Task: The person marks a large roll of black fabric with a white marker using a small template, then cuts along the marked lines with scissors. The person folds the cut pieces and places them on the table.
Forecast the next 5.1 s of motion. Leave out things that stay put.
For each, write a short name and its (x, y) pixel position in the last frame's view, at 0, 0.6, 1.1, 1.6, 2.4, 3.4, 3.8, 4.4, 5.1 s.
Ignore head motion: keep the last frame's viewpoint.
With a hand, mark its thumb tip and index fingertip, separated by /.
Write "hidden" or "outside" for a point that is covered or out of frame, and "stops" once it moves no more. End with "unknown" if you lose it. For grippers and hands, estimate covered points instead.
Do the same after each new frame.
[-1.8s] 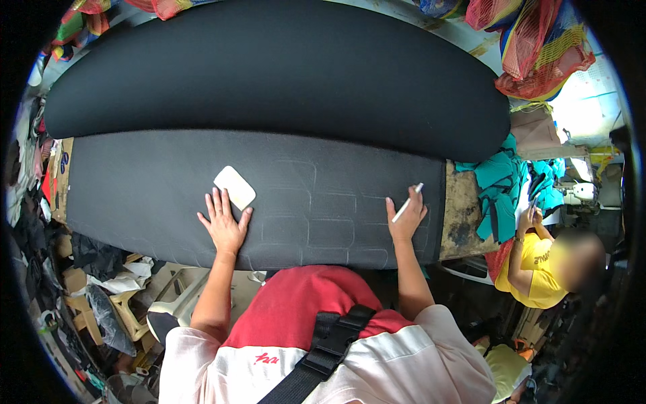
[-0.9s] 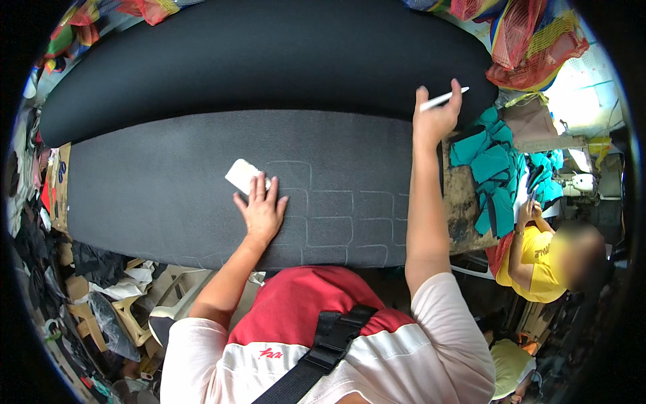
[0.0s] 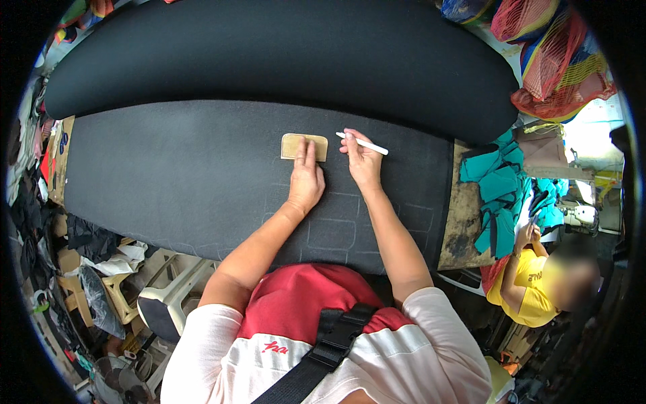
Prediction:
small cardboard template: (304, 147) (293, 143) (297, 143) (300, 143) (342, 178) (341, 178) (346, 151) (346, 151) (370, 162)
white marker pen: (362, 143) (327, 139) (289, 136) (333, 142) (376, 180) (378, 182) (387, 178) (388, 147) (407, 185)
left hand: (320, 169)/(313, 145) (315, 170)/(309, 150) (315, 172)/(309, 158) (314, 169)/(310, 149) (336, 199)/(342, 186) (335, 194)/(340, 187) (342, 165)/(345, 159) (341, 165)/(345, 160) (368, 161)/(368, 168)
right hand: (348, 135)/(344, 130) (309, 138)/(310, 135) (280, 146)/(279, 142) (321, 138)/(325, 138) (361, 179)/(364, 166) (369, 173)/(371, 177) (373, 167)/(371, 169) (375, 141)/(377, 143) (388, 178)/(395, 167)

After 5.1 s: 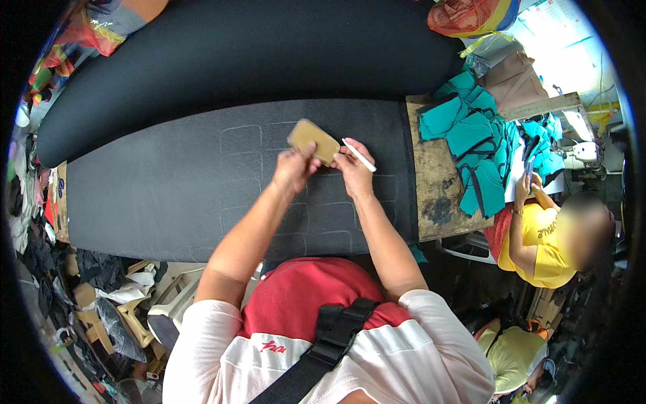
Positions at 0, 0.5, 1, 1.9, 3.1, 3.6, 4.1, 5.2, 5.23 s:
small cardboard template: (314, 141) (328, 161) (327, 160) (326, 135) (371, 160) (352, 157) (357, 157) hidden hidden
white marker pen: (359, 156) (361, 150) (356, 151) (351, 121) (402, 161) (372, 149) (377, 147) (368, 124) (369, 125)
left hand: (310, 140)/(313, 147) (328, 179)/(334, 168) (329, 176)/(333, 168) (327, 149)/(333, 141) (378, 187)/(380, 174) (364, 182)/(370, 174) (367, 177)/(376, 171) (367, 151)/(369, 145) (368, 151)/(370, 145)
right hand: (336, 153)/(343, 140) (348, 143)/(348, 137) (342, 147)/(344, 145) (337, 119)/(338, 117) (384, 165)/(388, 153) (359, 146)/(362, 145) (367, 147)/(371, 148) (354, 122)/(356, 123) (359, 122)/(361, 123)

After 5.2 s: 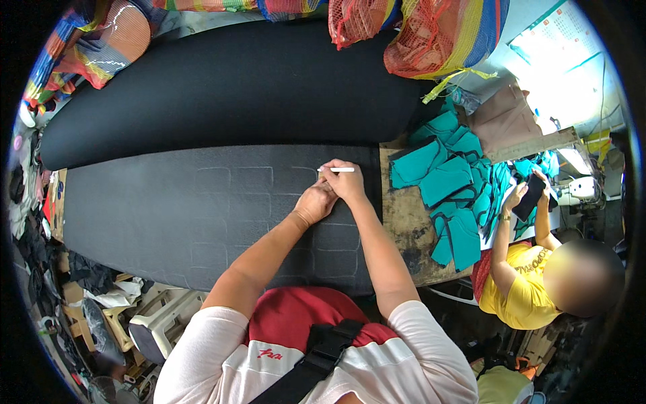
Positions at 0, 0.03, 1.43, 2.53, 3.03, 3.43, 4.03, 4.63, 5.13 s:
small cardboard template: hidden hidden (135, 192) (98, 219) (50, 187) hidden hidden hidden hidden
white marker pen: (338, 170) (339, 170) (367, 204) (95, 206) hidden hidden hidden hidden hidden
blue-handled scissors: hidden hidden (59, 186) (59, 186) (59, 186) (63, 185) (64, 200) (79, 211) (137, 240)
left hand: (336, 196)/(339, 191) (337, 196)/(340, 190) (140, 205)/(134, 198) (97, 209)/(102, 203) (54, 186)/(45, 191) (72, 180)/(64, 175) (69, 189)/(67, 192) (87, 198)/(87, 195) (134, 224)/(133, 213)
right hand: (323, 168)/(326, 168) (328, 168)/(332, 168) (367, 202)/(373, 194) (96, 211)/(91, 190) unknown

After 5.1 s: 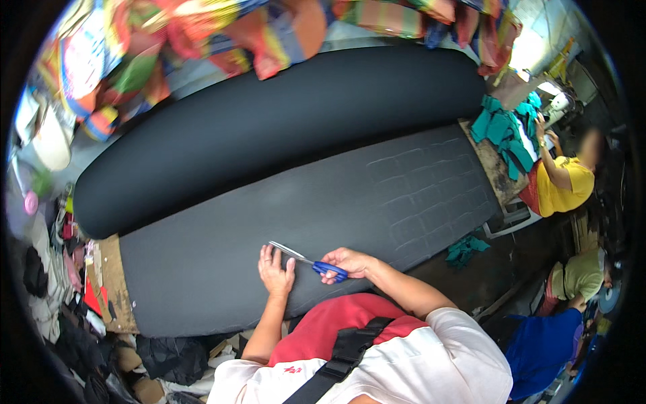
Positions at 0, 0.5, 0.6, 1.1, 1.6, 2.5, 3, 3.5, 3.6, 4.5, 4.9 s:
blue-handled scissors: (311, 263) (447, 187) (464, 177) (482, 150) (473, 139) (470, 142) (468, 142) (462, 143) (461, 144) (443, 148) (435, 151)
left hand: (286, 255)/(275, 245) (284, 260)/(269, 249) (284, 258)/(273, 249) (447, 193)/(444, 188) (473, 189)/(464, 169) unknown
right hand: (325, 275)/(317, 267) (445, 193)/(447, 198) (462, 180)/(465, 188) (486, 154)/(490, 155) (483, 141)/(484, 139) (480, 143)/(478, 144) (478, 144)/(478, 141) (472, 146)/(471, 144) (472, 146)/(471, 144) (456, 153)/(451, 148) (448, 156)/(442, 150)

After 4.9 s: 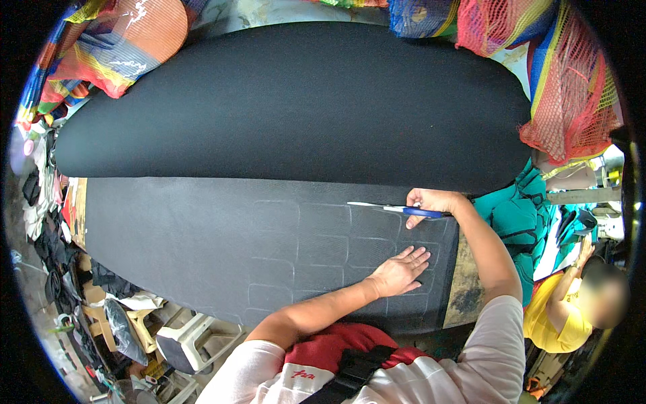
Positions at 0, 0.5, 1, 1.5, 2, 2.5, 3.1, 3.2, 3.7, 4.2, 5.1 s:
blue-handled scissors: (398, 209) (394, 211) (381, 208) (367, 207) (341, 204) (326, 204) (312, 205) (309, 204) (304, 203) (309, 201) (343, 216)
large roll of black fabric: (298, 111) (298, 111) (298, 111) (298, 111) (298, 111) (298, 111) (298, 111) (298, 111) (298, 111) (298, 111) (276, 105)
right hand: (406, 230)/(410, 211) (406, 235)/(412, 219) (393, 234)/(402, 215) (375, 231)/(382, 210) (348, 230)/(359, 206) (332, 229)/(345, 206) (313, 227)/(332, 207) (309, 225)/(329, 205) (310, 226)/(328, 208) (309, 220)/(329, 207) (351, 233)/(362, 218)

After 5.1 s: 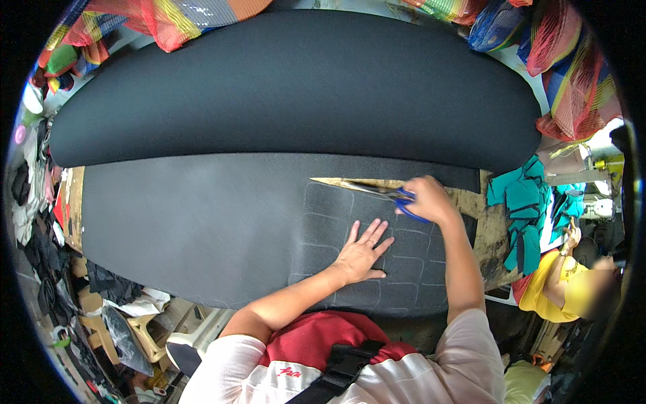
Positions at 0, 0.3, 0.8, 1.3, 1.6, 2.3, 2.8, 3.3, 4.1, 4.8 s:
blue-handled scissors: (392, 194) (485, 190) (435, 229) (527, 163) (528, 171) (478, 205) (389, 101) (387, 59) (352, 203) (328, 194)
large roll of black fabric: (301, 93) (300, 91) (307, 89) (304, 89) (303, 95) (297, 146) (269, 96) (273, 91) (294, 96) (291, 84)
left hand: (381, 277)/(389, 235) (363, 264)/(349, 214) (380, 278)/(373, 231) (331, 280)/(349, 265) (319, 293)/(339, 285) (368, 264)/(360, 237) (373, 251)/(356, 228) (374, 259)/(354, 254) (383, 253)/(365, 263) (375, 251)/(362, 261)
right hand: (400, 209)/(408, 196) (484, 204)/(493, 196) (435, 241)/(443, 224) (520, 153)/(520, 150) (517, 168)/(519, 160) (446, 211)/(490, 206) (381, 133)/(416, 97) (389, 95)/(415, 59) (357, 215)/(374, 215) (348, 210)/(350, 184)

